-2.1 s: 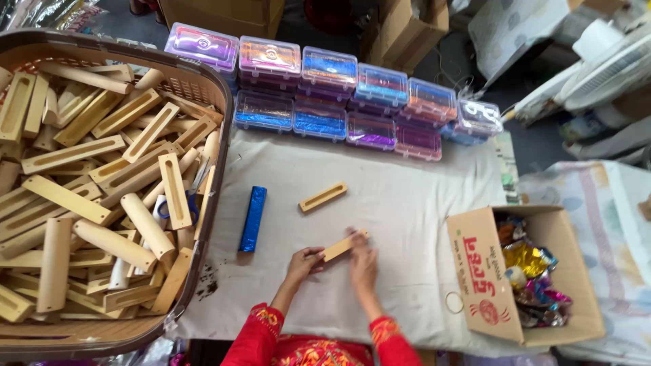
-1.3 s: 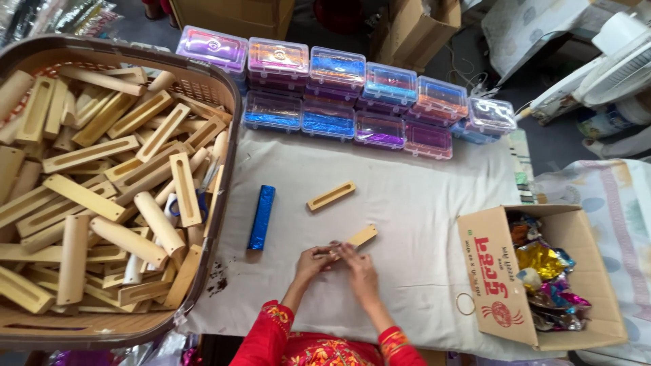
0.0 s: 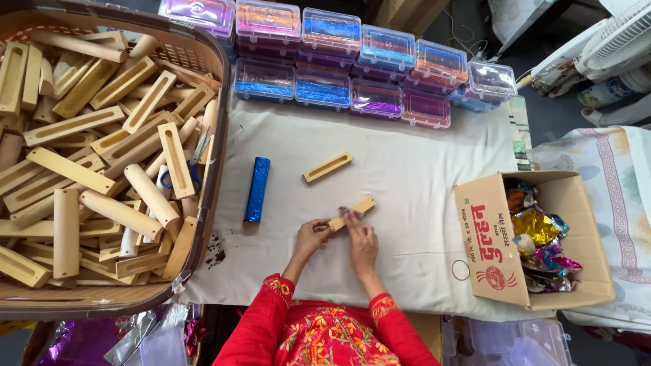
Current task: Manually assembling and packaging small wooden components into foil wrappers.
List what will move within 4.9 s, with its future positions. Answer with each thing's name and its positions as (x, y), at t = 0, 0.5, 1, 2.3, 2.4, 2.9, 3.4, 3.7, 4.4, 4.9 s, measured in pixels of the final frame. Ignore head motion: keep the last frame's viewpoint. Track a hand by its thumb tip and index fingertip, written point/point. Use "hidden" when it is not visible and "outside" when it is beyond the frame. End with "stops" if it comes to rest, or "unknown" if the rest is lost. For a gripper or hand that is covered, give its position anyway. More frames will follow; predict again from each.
slotted wooden block: (351, 213) (354, 215) (356, 215) (354, 219) (353, 220) (354, 220) (356, 218) (361, 188) stops
slotted wooden block: (328, 168) (328, 168) (328, 168) (328, 168) (328, 168) (328, 168) (328, 168) (328, 168) (305, 198) (347, 222)
small crumpled silvery scrap: (345, 212) (334, 220) (349, 217) (363, 218) (369, 217) (348, 225) (394, 230) stops
left hand: (333, 227)/(330, 221) (334, 228)/(331, 221) (340, 232)/(338, 223) (335, 233)/(331, 216) (335, 234)/(331, 217) (333, 234)/(330, 218) (335, 231)/(335, 225) (343, 191)/(344, 180) (302, 214)/(292, 200) (337, 238)/(332, 222)
right hand: (357, 238)/(345, 215) (344, 246)/(335, 225) (356, 242)/(351, 221) (362, 222)/(361, 215) (370, 218)/(368, 212) (348, 228)/(346, 220) (404, 230)/(401, 225) (401, 227)/(401, 223) (399, 228)/(399, 223) (396, 234)/(396, 226)

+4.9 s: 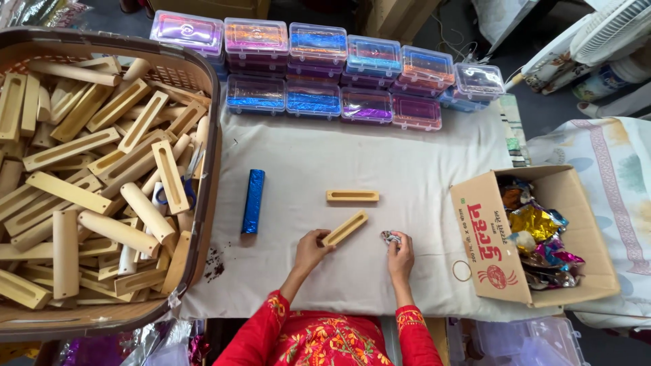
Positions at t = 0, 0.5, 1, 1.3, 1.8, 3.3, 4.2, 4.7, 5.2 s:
slotted wooden block: (345, 230) (354, 221) (357, 223) stops
small crumpled silvery scrap: (390, 237) (361, 227) (361, 223) (375, 223) (373, 224) (363, 229) (347, 229) (373, 215) (365, 216)
left hand: (334, 248)/(329, 231) (336, 234)/(335, 228) stops
right hand: (394, 240)/(394, 232) (367, 238)/(369, 224) (357, 231)/(353, 226) (376, 231)/(370, 221) (375, 235)/(367, 222) (364, 241)/(357, 231) (359, 249)/(352, 229) (378, 234)/(374, 217) (376, 234)/(367, 213)

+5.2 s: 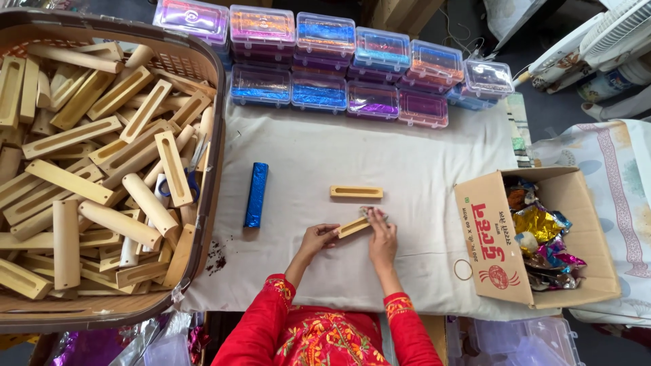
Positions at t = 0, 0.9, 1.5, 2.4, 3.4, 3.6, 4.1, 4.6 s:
small crumpled silvery scrap: (367, 212) (342, 223) (343, 226) (373, 221) (375, 222) (367, 215) stops
right hand: (377, 231)/(370, 209) (354, 248)/(347, 225) (354, 248)/(346, 225) (378, 230)/(373, 219) (374, 230)/(369, 221) (371, 229)/(370, 216) (379, 234)/(376, 213) (379, 231)/(373, 210)

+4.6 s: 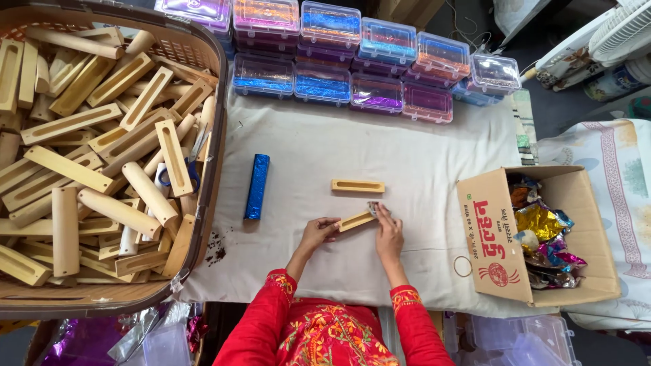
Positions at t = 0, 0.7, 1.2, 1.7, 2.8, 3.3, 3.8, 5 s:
small crumpled silvery scrap: (373, 207) (377, 206) (371, 209) (357, 215) (370, 219) (370, 224) (375, 213) (363, 208)
right hand: (381, 226)/(375, 205) (384, 227)/(379, 206) (380, 228)/(372, 205) (368, 233)/(360, 212) (370, 241)/(373, 219) (370, 239)/(373, 221) (375, 229)/(377, 213) (369, 232)/(362, 208)

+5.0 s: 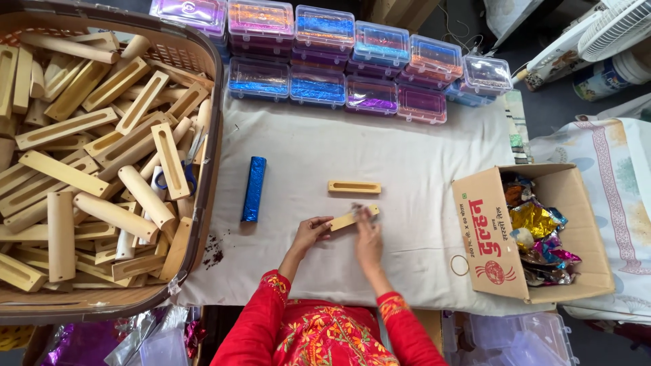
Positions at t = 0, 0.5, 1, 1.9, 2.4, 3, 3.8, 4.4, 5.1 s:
small crumpled silvery scrap: (359, 209) (368, 205) (365, 205) (334, 219) (342, 217) (335, 216) (347, 215) (329, 221) (341, 220)
right hand: (365, 233)/(358, 209) (372, 225)/(368, 210) (370, 225)/(364, 208) (345, 242)/(338, 221) (350, 237)/(342, 213) (341, 239)/(336, 213) (352, 239)/(348, 215) (331, 237)/(328, 225) (352, 227)/(350, 219)

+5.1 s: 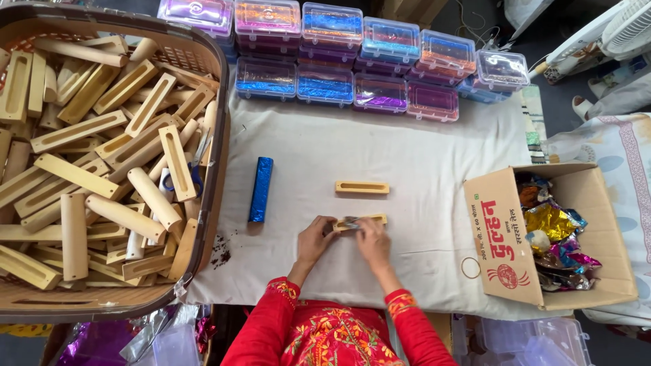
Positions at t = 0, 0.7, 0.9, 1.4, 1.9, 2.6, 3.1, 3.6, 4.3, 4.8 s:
small crumpled silvery scrap: (350, 222) (370, 221) (392, 215) (371, 211) (373, 213) (382, 210) (386, 208) (370, 215) stops
left hand: (340, 233)/(334, 221) (340, 234)/(335, 221) (339, 234)/(337, 212) (336, 229)/(337, 217) (340, 232)/(339, 221) (339, 231)/(338, 218) (339, 233)/(335, 220) (337, 235)/(338, 226) (336, 234)/(330, 212) (338, 232)/(327, 207)
right hand: (361, 229)/(359, 221) (377, 223)/(375, 218) (395, 220)/(394, 209) (377, 232)/(369, 210) (380, 236)/(372, 211) (384, 240)/(378, 213) (389, 233)/(384, 211) (372, 244)/(361, 218) (375, 229)/(373, 221) (371, 226)/(372, 217)

